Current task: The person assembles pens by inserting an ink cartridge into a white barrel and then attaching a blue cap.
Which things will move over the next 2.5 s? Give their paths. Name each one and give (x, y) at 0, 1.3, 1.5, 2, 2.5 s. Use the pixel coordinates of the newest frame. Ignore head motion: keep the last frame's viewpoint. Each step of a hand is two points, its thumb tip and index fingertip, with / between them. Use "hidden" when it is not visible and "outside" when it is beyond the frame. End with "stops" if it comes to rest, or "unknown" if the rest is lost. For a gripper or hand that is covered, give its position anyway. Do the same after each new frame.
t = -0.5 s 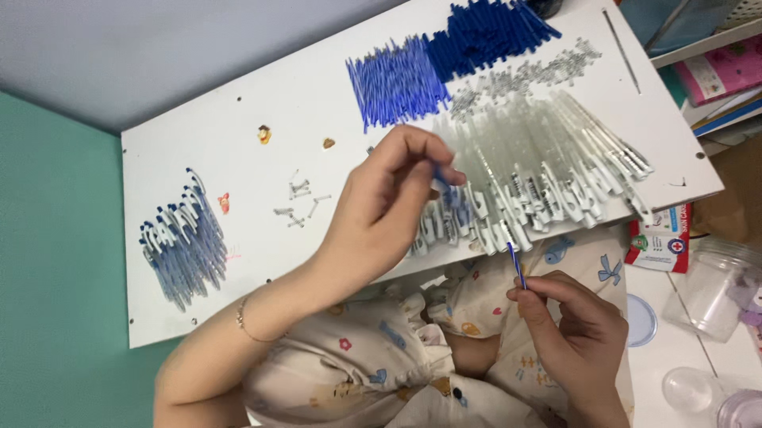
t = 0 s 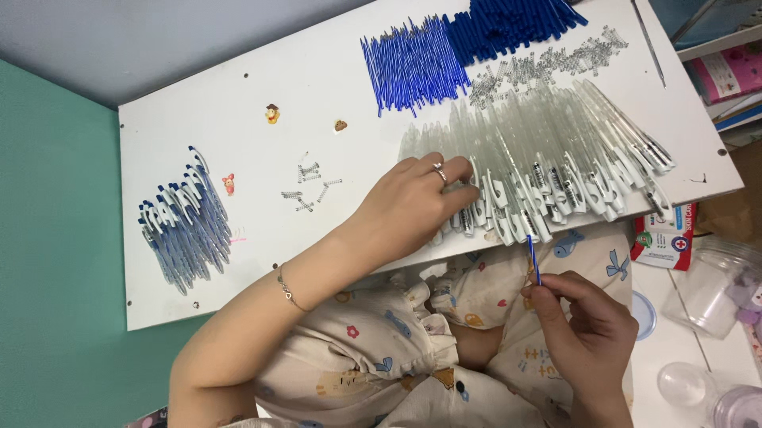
blue ink cartridge: (533, 260) (606, 236) (577, 213) (525, 256) (482, 291)
white and clear pen barrel: hidden (518, 253) (522, 249) (503, 242) (492, 262)
dark blue pen cap: hidden hidden (488, 244) (471, 220) hidden
left hand: (448, 200)/(468, 196) (507, 263)/(527, 236) (510, 253)/(536, 231) (491, 228)/(521, 213) (486, 235)/(511, 239)
right hand: (536, 291)/(537, 281) (543, 247)/(541, 237) (565, 256)/(570, 207) (561, 263)/(570, 231) (499, 257)/(509, 284)

